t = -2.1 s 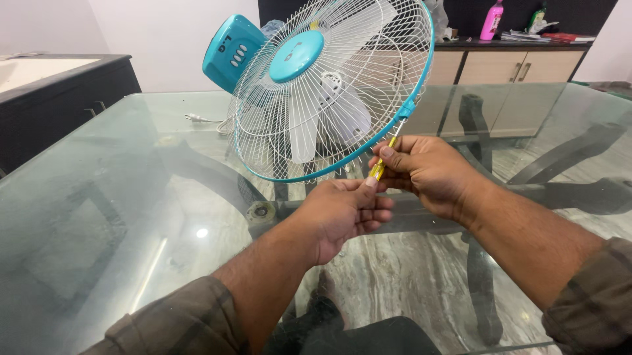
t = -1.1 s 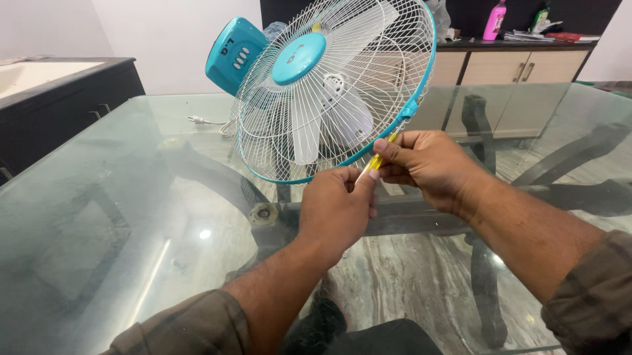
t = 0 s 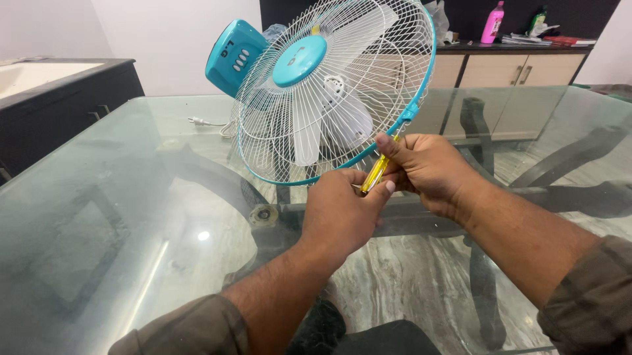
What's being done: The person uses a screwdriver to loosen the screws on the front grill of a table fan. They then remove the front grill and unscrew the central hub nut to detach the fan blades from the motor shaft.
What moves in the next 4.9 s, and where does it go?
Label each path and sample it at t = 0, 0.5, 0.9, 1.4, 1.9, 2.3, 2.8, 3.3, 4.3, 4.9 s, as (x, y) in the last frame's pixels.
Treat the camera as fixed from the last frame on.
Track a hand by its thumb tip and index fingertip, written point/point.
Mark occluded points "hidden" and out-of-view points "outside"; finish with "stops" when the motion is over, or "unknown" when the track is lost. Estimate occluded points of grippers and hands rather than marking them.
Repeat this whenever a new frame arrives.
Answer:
yellow screwdriver: (382, 163) (382, 152) (383, 156) (379, 159) (372, 154) (382, 152) (382, 155) (384, 157) (384, 155) (380, 160)
left hand: (389, 189)/(375, 197) (372, 161)/(381, 184) (364, 164)/(378, 187) (355, 162)/(377, 190) (362, 169)/(357, 183) (365, 162)/(365, 196) (359, 167)/(368, 188) (361, 170)/(367, 195) (369, 169)/(382, 188) (369, 177)/(371, 193)
right hand: (382, 135)/(387, 161) (389, 142)/(369, 150) (387, 145)/(376, 157) (379, 144)/(382, 159) (385, 135)/(370, 160) (415, 132)/(421, 116) (412, 124)/(425, 101) (398, 133)/(424, 102) (405, 132)/(425, 101) (412, 126)/(420, 105)

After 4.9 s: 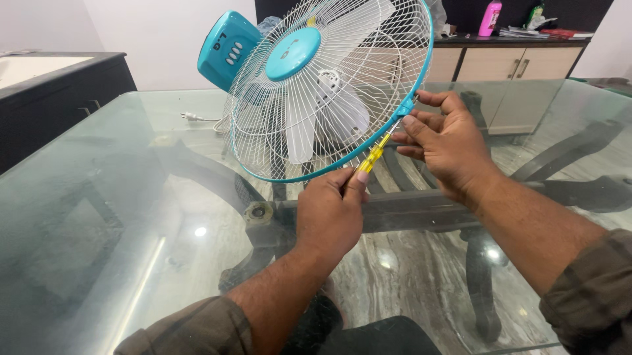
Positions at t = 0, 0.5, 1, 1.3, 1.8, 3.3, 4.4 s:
yellow screwdriver: (376, 154) (375, 151) (381, 152) (380, 149) (384, 152) (304, 160) (170, 191)
left hand: (365, 171)/(367, 188) (351, 161)/(369, 184) (384, 166)/(377, 184) (372, 168)/(371, 182) (361, 155)/(374, 190) (280, 173)/(292, 192) (229, 160)/(225, 165)
right hand: (408, 119)/(417, 98) (411, 120)/(419, 100) (408, 120)/(420, 96) (406, 122)/(418, 96) (402, 123)/(420, 96) (391, 110)/(418, 104) (406, 118)/(420, 113)

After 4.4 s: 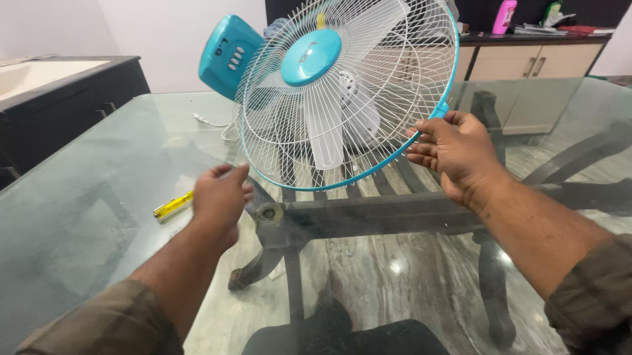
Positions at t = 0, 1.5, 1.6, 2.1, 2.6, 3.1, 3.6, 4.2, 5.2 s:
left hand: (242, 163)/(238, 168) (299, 180)/(297, 192) (300, 179)/(299, 195) (266, 157)/(273, 166) (287, 170)/(279, 171) (259, 145)/(269, 148) (262, 119)/(259, 127) (261, 117)/(262, 128) (271, 141)/(274, 153)
right hand: (421, 122)/(435, 117) (420, 171)/(425, 165) (427, 168)/(424, 166) (431, 171)/(431, 168) (451, 156)/(449, 160) (462, 149)/(446, 157) (466, 105)/(461, 117) (476, 100)/(460, 110) (462, 124)/(444, 136)

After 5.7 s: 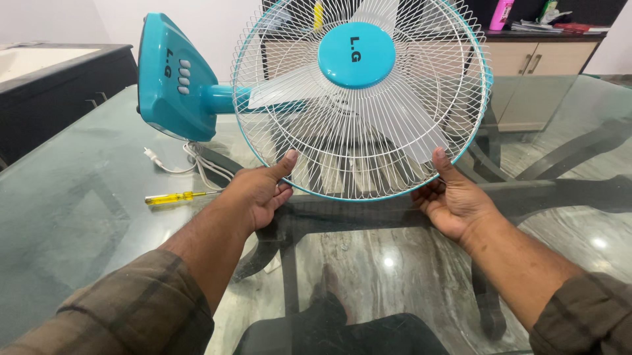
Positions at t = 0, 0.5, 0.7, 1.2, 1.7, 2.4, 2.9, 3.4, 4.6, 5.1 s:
left hand: (294, 154)/(285, 170) (291, 156)/(285, 169) (289, 155)/(283, 165) (280, 152)/(277, 159) (285, 155)/(279, 162) (284, 153)/(279, 158) (284, 154)/(279, 161) (284, 156)/(278, 160) (271, 145)/(273, 155) (286, 149)/(283, 158)
right hand: (442, 153)/(428, 158) (442, 151)/(425, 160) (443, 150)/(426, 159) (491, 100)/(471, 112) (480, 90)/(468, 100) (480, 91)/(473, 103) (477, 87)/(469, 99) (474, 72)/(472, 83) (460, 116)/(441, 136) (461, 148)/(444, 154)

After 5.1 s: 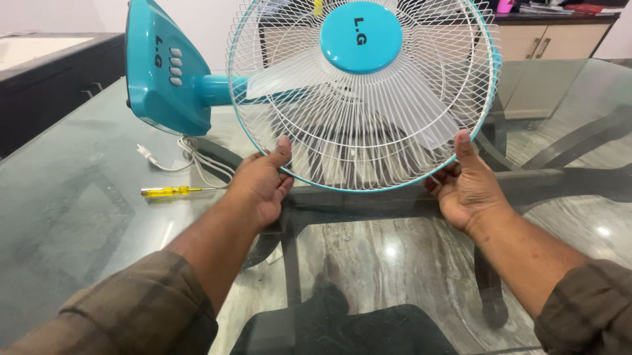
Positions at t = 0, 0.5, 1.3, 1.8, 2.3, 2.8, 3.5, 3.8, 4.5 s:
yellow screwdriver: (176, 191) (176, 191) (176, 191) (176, 191) (176, 191) (193, 192) (361, 222) (376, 220) (465, 165)
left hand: (284, 138)/(282, 148) (248, 112)/(257, 126) (262, 113)/(262, 127) (317, 140)/(272, 146) (272, 138)/(251, 151) (202, 188)/(198, 185) (345, 178)/(345, 187) (351, 187)/(353, 196) (299, 163)/(299, 177)
right hand: (465, 135)/(448, 142) (449, 136)/(436, 141) (451, 138)/(439, 146) (437, 144)/(424, 152) (389, 159)/(391, 172) (376, 177)/(374, 184) (358, 214)/(348, 202) (364, 224)/(354, 208) (463, 120)/(453, 149)

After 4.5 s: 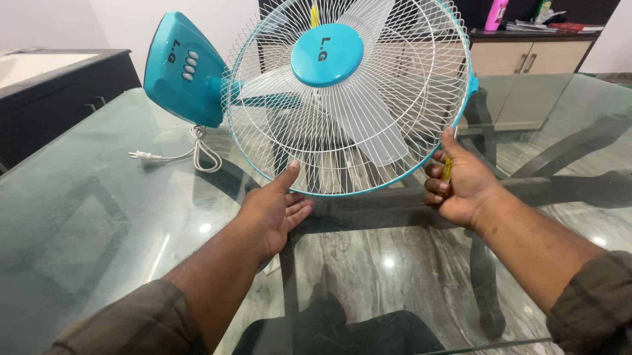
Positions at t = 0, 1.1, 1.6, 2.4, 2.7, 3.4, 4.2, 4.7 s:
yellow screwdriver: (447, 170) (464, 128) (471, 130) (463, 130) (467, 129) stops
left hand: (293, 170)/(293, 184) (297, 195)/(265, 151) (291, 190)/(269, 159) (292, 189)/(277, 168) (292, 189)/(279, 171) stops
right hand: (450, 128)/(441, 156) (463, 126)/(453, 127) (469, 132)/(462, 127) (466, 129)/(447, 134) (463, 126)/(448, 130) (456, 132)/(462, 133) (477, 121)/(452, 129) (470, 124)/(460, 133)

